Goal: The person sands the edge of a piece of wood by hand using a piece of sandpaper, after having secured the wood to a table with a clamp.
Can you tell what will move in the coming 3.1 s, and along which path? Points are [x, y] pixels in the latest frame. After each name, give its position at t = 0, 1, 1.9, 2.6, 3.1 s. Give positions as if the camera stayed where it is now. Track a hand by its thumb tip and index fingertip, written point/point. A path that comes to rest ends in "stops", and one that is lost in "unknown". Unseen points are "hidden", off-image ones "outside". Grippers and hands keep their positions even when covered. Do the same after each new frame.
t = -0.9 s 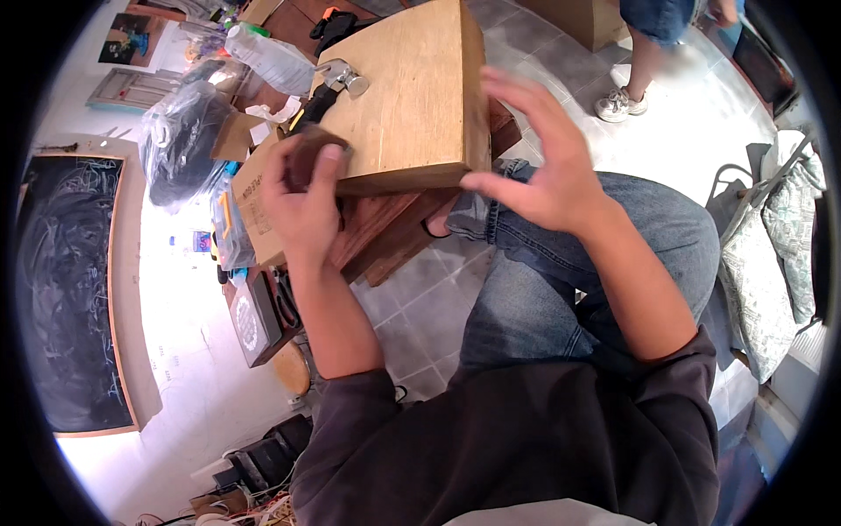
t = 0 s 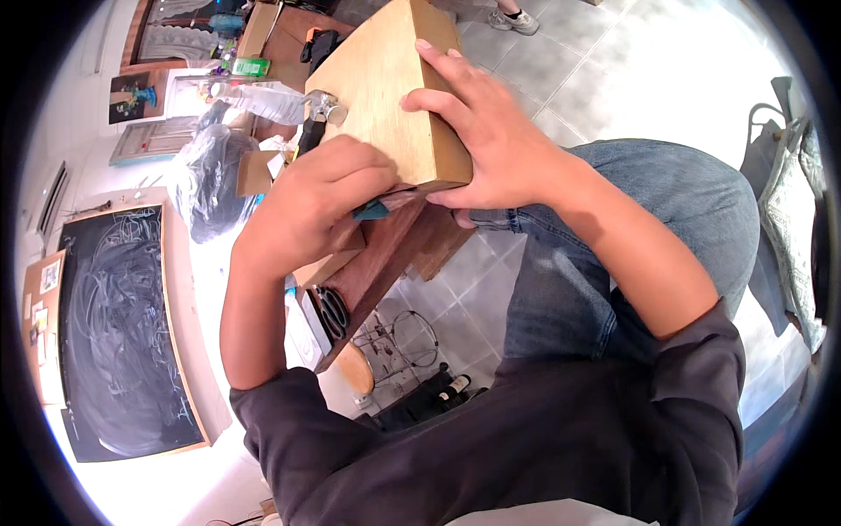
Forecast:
folded dark sandpaper: [384, 204] [423, 207] [318, 101] [344, 155] [307, 165]
left hand: [373, 201]/[399, 171] [397, 192]/[426, 169] [328, 106]/[320, 94] [341, 168]/[329, 159] [326, 170]/[305, 152]
right hand: [445, 179]/[414, 97] [447, 176]/[416, 96] [449, 173]/[412, 121] [466, 182]/[419, 115] [477, 187]/[446, 82]

